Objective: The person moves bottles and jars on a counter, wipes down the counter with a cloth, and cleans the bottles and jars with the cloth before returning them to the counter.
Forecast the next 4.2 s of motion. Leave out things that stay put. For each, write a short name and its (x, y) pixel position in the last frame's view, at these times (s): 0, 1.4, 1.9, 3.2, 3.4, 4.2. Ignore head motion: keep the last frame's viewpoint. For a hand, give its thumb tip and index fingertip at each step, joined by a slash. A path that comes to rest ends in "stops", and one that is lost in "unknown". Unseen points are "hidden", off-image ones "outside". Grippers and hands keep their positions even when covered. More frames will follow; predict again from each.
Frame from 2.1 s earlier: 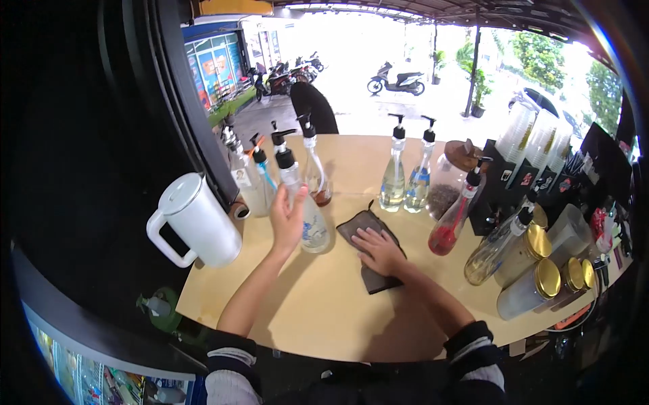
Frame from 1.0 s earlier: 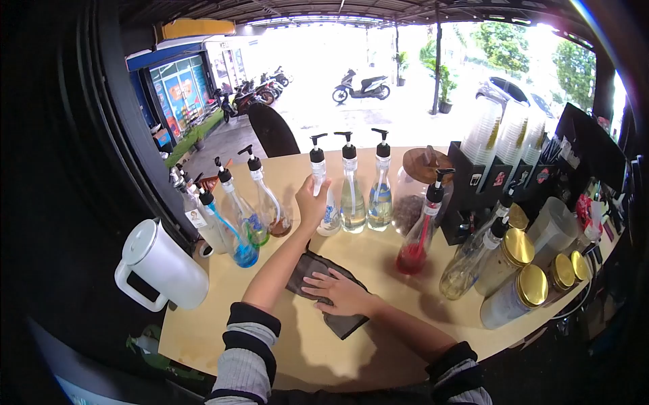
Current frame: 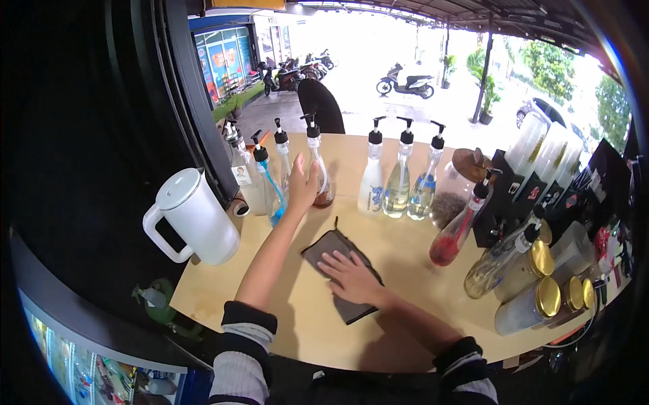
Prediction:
dark gray cloth: (343, 275) (301, 276) stops
pump bottle with brown syrup: (319, 174) (232, 251) (231, 251) (260, 251) (341, 260) (439, 266)
pump bottle with blue syrup: (271, 190) (271, 190) (271, 190) (382, 265) (440, 296) (477, 304)
pump bottle with green syrup: (286, 172) (286, 172) (286, 172) (371, 237) (429, 266) (470, 277)
left hand: (316, 163)/(300, 154) (224, 234)/(223, 227) (226, 237)/(225, 232) (258, 234)/(258, 222) (348, 240)/(350, 229) (455, 251)/(451, 240)
right hand: (331, 284)/(324, 262) (282, 288)/(282, 264) (251, 183)/(275, 157) (371, 226)/(383, 208) (437, 265)/(448, 243) (476, 283)/(488, 262)

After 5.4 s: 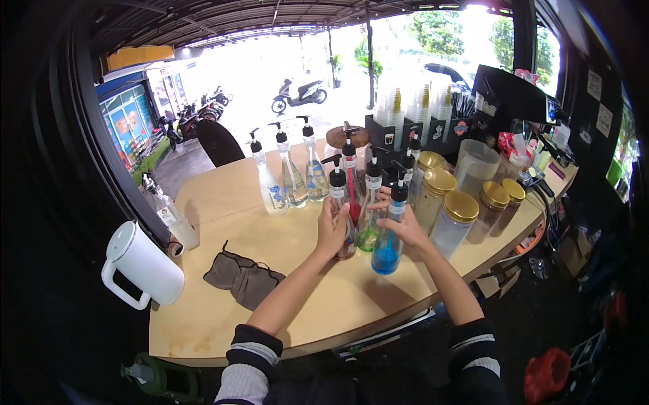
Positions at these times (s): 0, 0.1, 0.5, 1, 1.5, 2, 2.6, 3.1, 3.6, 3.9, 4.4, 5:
dark gray cloth: (243, 279) (243, 279) (243, 279) (243, 279) (241, 281) (240, 282) (240, 281) (251, 280) (250, 255) (258, 233) (217, 242) (212, 236)
glass bottle with metal pourer: (175, 220) (175, 220) (175, 220) (175, 220) (175, 220) (174, 218) (277, 198) (287, 198) stops
pump bottle with orange syrup: hidden hidden hidden hidden hidden hidden (173, 213) (173, 213) (171, 212) (176, 217) (165, 280) (166, 279)
left hand: (348, 205)/(341, 198) (348, 206)/(341, 198) (351, 228)/(335, 206) (270, 268)/(267, 269) (177, 227)/(156, 224) (187, 219)/(167, 218) (288, 205)/(272, 191) (257, 214)/(236, 191) (172, 196)/(159, 198) (170, 204)/(165, 202) (155, 268)/(154, 262) (160, 271)/(155, 262)
right hand: (378, 223)/(379, 189) (377, 223)/(381, 189) (383, 233)/(395, 208) (315, 273)/(314, 250) (220, 289)/(213, 273) (219, 286)/(215, 271) (222, 289)/(215, 274) (229, 282)/(222, 265) (228, 253)/(228, 235) (238, 226)/(244, 211) (200, 240)/(199, 227) (195, 234)/(194, 227)

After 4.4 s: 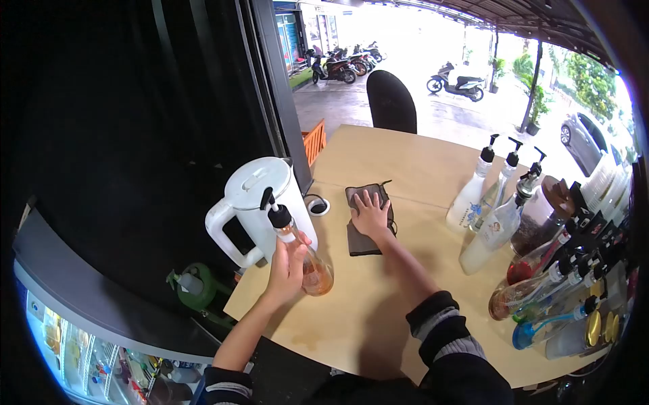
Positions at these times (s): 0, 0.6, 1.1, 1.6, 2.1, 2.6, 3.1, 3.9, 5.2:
dark gray cloth: (369, 220) (367, 211) (391, 267) (356, 241) (382, 203) (421, 219) (413, 260) (403, 247) (397, 272)
pump bottle with orange syrup: (304, 259) (304, 256) (304, 256) (306, 255) (305, 255) (305, 254) (306, 255) (302, 261) (335, 236)
left hand: (302, 245)/(302, 233) (305, 248)/(301, 231) (305, 248)/(302, 230) (306, 246)/(302, 231) (307, 245)/(302, 230) (306, 246)/(301, 229) (305, 244)/(303, 231) (296, 248)/(291, 226) (331, 223)/(327, 200)
right hand: (353, 211)/(357, 194) (350, 201)/(350, 191) (376, 268)/(367, 251) (336, 243)/(325, 230) (364, 197)/(367, 182) (406, 208)/(416, 194) (398, 254)/(401, 231) (385, 237)/(384, 217) (384, 261)/(379, 252)

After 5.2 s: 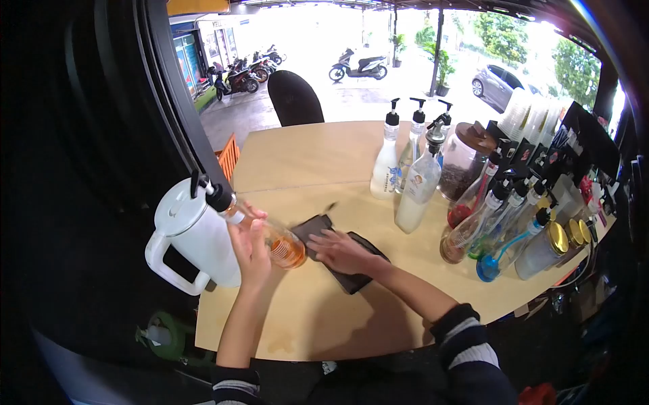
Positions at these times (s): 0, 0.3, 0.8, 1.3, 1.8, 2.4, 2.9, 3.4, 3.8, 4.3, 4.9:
dark gray cloth: (340, 253) (344, 221) (405, 275) (415, 281) (414, 281) (412, 280) (410, 278) (408, 276) (406, 274) (406, 274) (401, 279)
pump bottle with orange syrup: (266, 234) (257, 243) (350, 200) (374, 192) (362, 191) (354, 165) (360, 162) (358, 162) (358, 162) (362, 162) (368, 159)
left hand: (258, 221)/(248, 202) (247, 227)/(235, 207) (358, 181)/(351, 170) (386, 172)/(378, 164) (377, 206)/(363, 182) (369, 172)/(348, 153) (375, 168)/(357, 149) (396, 157)/(382, 141) (396, 155)/(379, 140) (363, 165)/(342, 149) (358, 197)/(335, 173)
right hand: (322, 245)/(315, 239) (325, 216)/(329, 200) (391, 271)/(396, 248) (405, 280)/(410, 257) unknown

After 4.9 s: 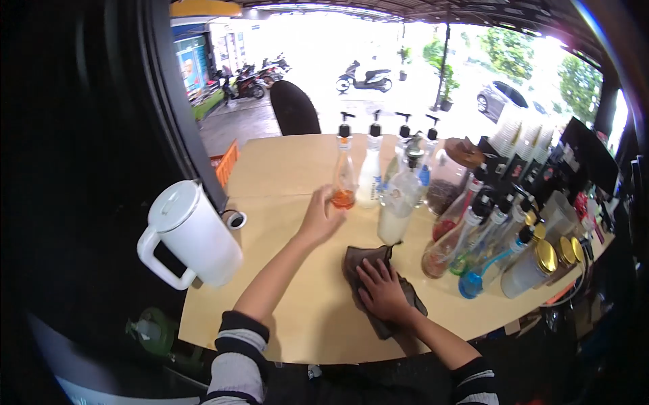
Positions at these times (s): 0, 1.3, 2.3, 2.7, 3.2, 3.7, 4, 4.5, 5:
dark gray cloth: (382, 291) (397, 296) (391, 293) stops
pump bottle with brown syrup: (451, 244) (451, 244) (387, 261) (350, 261) (295, 248) (268, 202) (272, 189) (290, 178) (291, 175)
pump bottle with red syrup: (454, 212) (454, 212) (466, 210) (456, 220) (456, 229) (326, 201) (308, 181) (315, 175) (316, 173)
left hand: (340, 208)/(320, 184) (438, 263)/(433, 236) (402, 251)/(397, 232) (364, 252)/(359, 235) (300, 230)/(295, 223) (272, 183)/(266, 176) (277, 172)/(270, 164) (293, 161)/(285, 155) (297, 159)/(285, 152)
right hand: (361, 292)/(361, 268) (425, 300)/(423, 289) (452, 201)/(484, 193) (459, 199)/(471, 191) (462, 209)/(477, 189) (320, 178)/(323, 160) (304, 165)/(306, 153) (310, 154)/(312, 141) (308, 156)/(312, 142)

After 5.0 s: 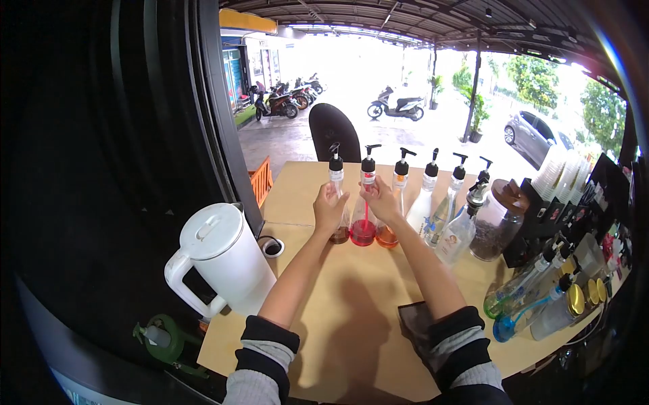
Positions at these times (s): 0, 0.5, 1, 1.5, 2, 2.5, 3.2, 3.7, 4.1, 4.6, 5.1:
pump bottle with blue syrup: (524, 314) (524, 314) (524, 314) (529, 314) (511, 310) (330, 245) (309, 212) (306, 209) (306, 210) (290, 227) (290, 227)
pump bottle with green syrup: (512, 289) (512, 289) (512, 289) (506, 285) (419, 310) (292, 296) (291, 277) (290, 276) (290, 277) (297, 272) (277, 215)
left hand: (347, 192)/(334, 182) (399, 275)/(383, 243) (521, 301)/(519, 280) (530, 281)/(524, 269) (445, 309)/(441, 291) (296, 288)/(290, 279) (293, 271)/(288, 263) (293, 270)/(287, 260) (293, 271)/(288, 261) (302, 268)/(292, 250) (320, 325)/(313, 303)
right hand: (360, 190)/(364, 175) (409, 269)/(409, 260) (550, 329)/(555, 329) (548, 315)/(554, 301) (521, 297)/(524, 280) (324, 220)/(328, 209) (298, 188)/(308, 183) (297, 188)/(307, 180) (299, 192)/(309, 181) (285, 263)/(289, 249) (266, 190)/(276, 185)

